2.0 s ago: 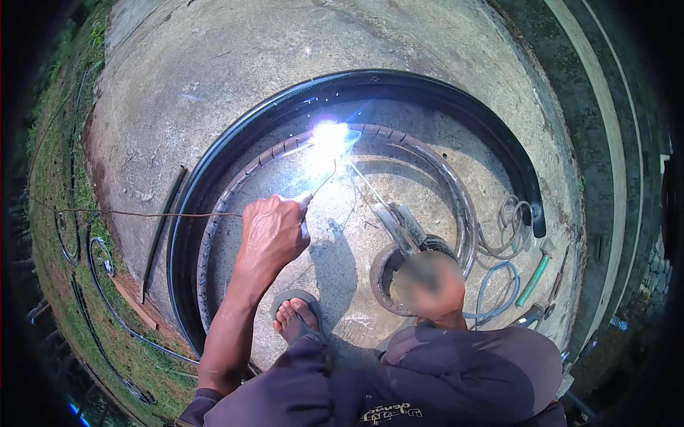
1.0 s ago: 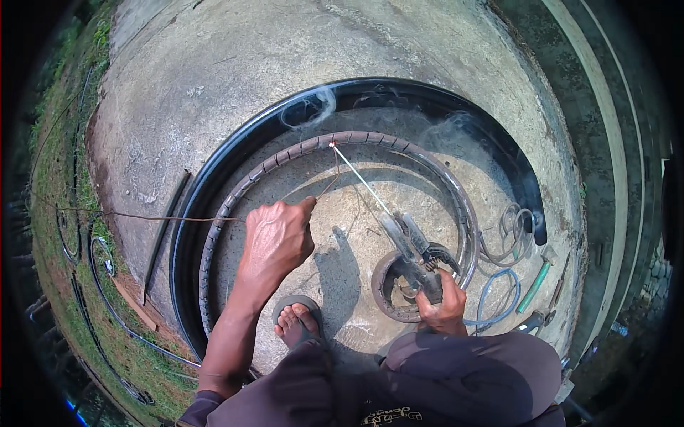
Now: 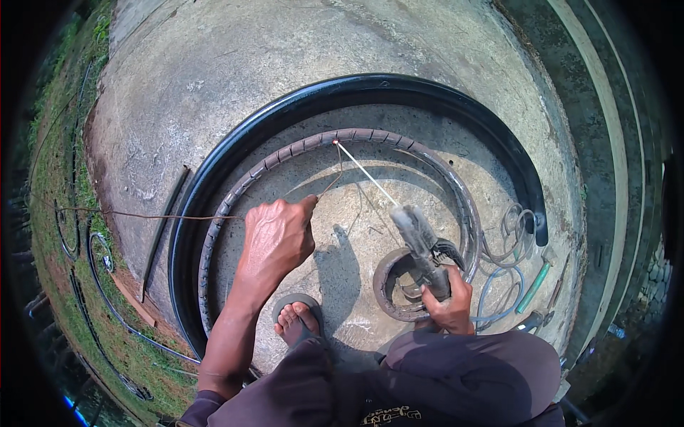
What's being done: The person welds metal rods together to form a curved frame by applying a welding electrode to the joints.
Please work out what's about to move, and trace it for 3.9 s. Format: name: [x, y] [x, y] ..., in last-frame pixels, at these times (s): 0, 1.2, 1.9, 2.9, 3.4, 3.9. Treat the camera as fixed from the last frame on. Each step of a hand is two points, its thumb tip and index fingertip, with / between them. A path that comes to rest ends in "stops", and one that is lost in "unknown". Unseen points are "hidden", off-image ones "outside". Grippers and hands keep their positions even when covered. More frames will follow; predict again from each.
welding electrode holder with rod: [421, 246] [416, 247] [429, 234] [431, 236] [450, 228] [404, 243]
long thin bent filler wire: [212, 218] [217, 212] [212, 217] [214, 213] [204, 208] [203, 207]
left hand: [300, 222]/[309, 202] [305, 213]/[312, 200] [297, 222]/[306, 203] [302, 214]/[307, 199] [294, 212]/[289, 203] [292, 211]/[295, 203]
right hand: [425, 286]/[435, 268] [428, 286]/[441, 264] [419, 293]/[425, 276] [414, 296]/[421, 278] [429, 286]/[440, 267] [415, 285]/[428, 265]

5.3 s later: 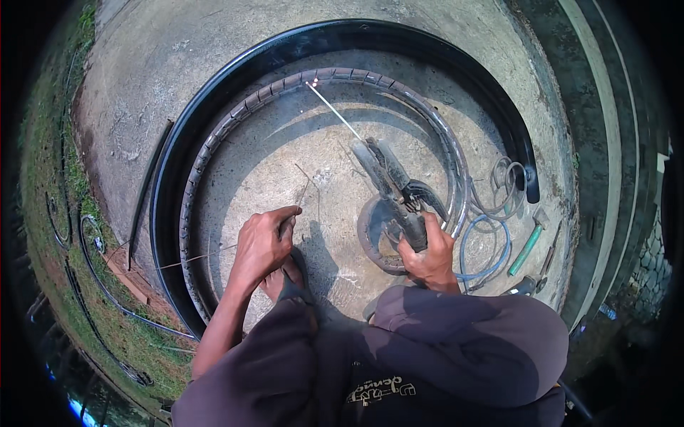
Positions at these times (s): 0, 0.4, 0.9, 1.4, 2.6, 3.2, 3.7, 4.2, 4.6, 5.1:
welding electrode holder with rod: [392, 192] [396, 189] [391, 188] [388, 188] [398, 176] [391, 182] stops
long thin bent filler wire: [216, 252] [193, 217] [190, 169] [191, 168] [188, 167] [184, 167] [186, 164] [185, 167] [186, 163] [178, 172]
left hand: [290, 220]/[294, 209] [281, 189]/[288, 168] [278, 151]/[286, 139] [279, 153]/[285, 139] [280, 154]/[285, 142] [274, 154]/[278, 142] [275, 152]/[279, 143] [273, 161]/[271, 156] [275, 154]/[283, 136] [265, 157]/[271, 143]
right hand: [405, 234]/[417, 215] [405, 233]/[418, 213] [404, 233]/[415, 207] [402, 229]/[413, 211] [397, 236]/[403, 216] [399, 232]/[414, 212] stops

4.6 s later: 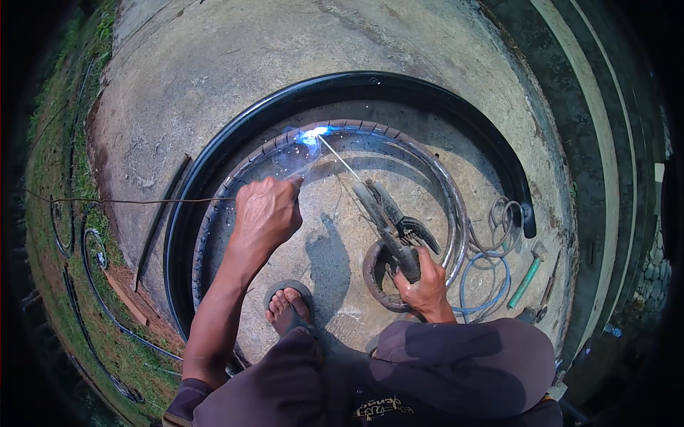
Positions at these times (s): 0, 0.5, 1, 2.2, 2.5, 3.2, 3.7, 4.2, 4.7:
welding electrode holder with rod: [389, 228] [391, 227] [381, 227] [378, 226] [381, 230] [370, 227] [372, 226] [387, 212] [395, 220]
long thin bent filler wire: [203, 200] [195, 208] [192, 206] [194, 204] [189, 212] [185, 210] [186, 210] [182, 210] [164, 230]
left hand: [288, 199]/[295, 181] [278, 201]/[284, 187] [276, 197]/[279, 188] [276, 195]/[281, 187] [272, 202]/[277, 189] [265, 199]/[268, 188] [268, 198]/[270, 191] [263, 205]/[267, 197] [245, 220]/[250, 208]
right hand: [400, 269]/[410, 251] [399, 269]/[412, 251] [397, 268]/[407, 250] [395, 266]/[404, 245] [395, 269]/[404, 249] [390, 266]/[397, 246] [391, 265]/[398, 247] [384, 276]/[391, 256] [392, 287]/[387, 269]

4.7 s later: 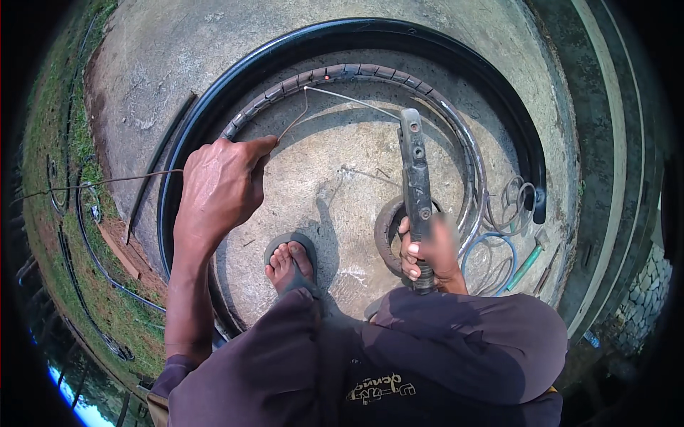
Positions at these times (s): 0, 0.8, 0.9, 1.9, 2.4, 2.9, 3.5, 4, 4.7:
welding electrode holder with rod: [417, 179] [408, 180] [408, 180] [390, 181] [390, 182] [388, 184] [382, 181] [380, 182] [421, 161]
long thin bent filler wire: [160, 172] [170, 157] [172, 154] [183, 146] [182, 145] [171, 160] [175, 154] stops
left hand: [255, 162]/[261, 150] [264, 149]/[275, 134] [268, 148]/[279, 132] [276, 142]/[284, 132] [277, 144]/[288, 129] [265, 146]/[272, 134] stops
right hand: [407, 250]/[402, 230] [408, 230]/[423, 214] [407, 230]/[423, 213] [402, 224]/[413, 204] [400, 225]/[412, 204] [398, 227]/[413, 199] [396, 225]/[406, 198] [394, 224]/[405, 200] [400, 224]/[405, 208]

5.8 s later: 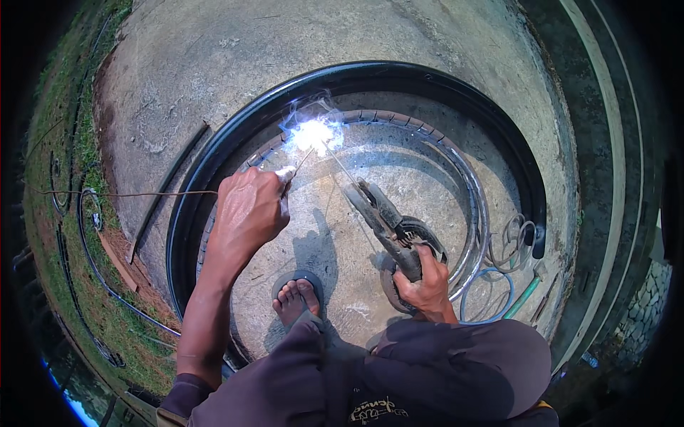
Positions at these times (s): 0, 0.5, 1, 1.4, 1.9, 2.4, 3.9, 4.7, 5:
welding electrode holder with rod: [385, 226] [408, 230] [420, 226] [428, 226] [421, 224] [418, 221] [431, 224] [424, 220] [424, 220]
long thin bent filler wire: [190, 192] [200, 203] [230, 170] [256, 154] [255, 152] [252, 155] [281, 149] [271, 153] [271, 151]
left hand: [278, 190]/[280, 183] [292, 202]/[298, 187] [325, 176]/[334, 161] [348, 169]/[349, 160] [348, 164]/[353, 153] [341, 170]/[342, 164] [369, 161]/[372, 150] [360, 166]/[363, 155] [360, 164]/[361, 155]
right hand: [399, 269]/[412, 244] [410, 268]/[426, 247] [419, 267]/[436, 252] [424, 268]/[442, 254] [424, 268]/[439, 248] [419, 265]/[434, 248] [429, 265]/[445, 252] stops

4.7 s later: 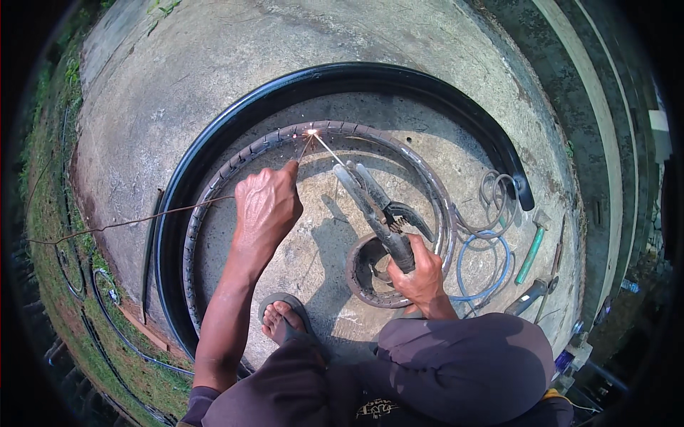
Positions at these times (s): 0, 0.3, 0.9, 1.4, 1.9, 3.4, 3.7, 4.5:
welding electrode holder with rod: [375, 213] [375, 214] [401, 216] [384, 214] [383, 211] [393, 210] stops
long thin bent filler wire: [204, 203] [204, 201] [221, 194] [218, 194] [219, 196] [235, 191] stops
left hand: [285, 185]/[287, 174] [285, 184]/[285, 174] [306, 175]/[310, 164] [303, 170]/[304, 159] [301, 176]/[301, 169] [320, 169]/[320, 156] [318, 170]/[319, 156] [316, 171]/[315, 164]
right hand: [393, 257]/[403, 236] [392, 257]/[402, 236] [409, 260]/[421, 238] [402, 256]/[413, 235] [401, 257]/[411, 231] [408, 255]/[419, 231] stops

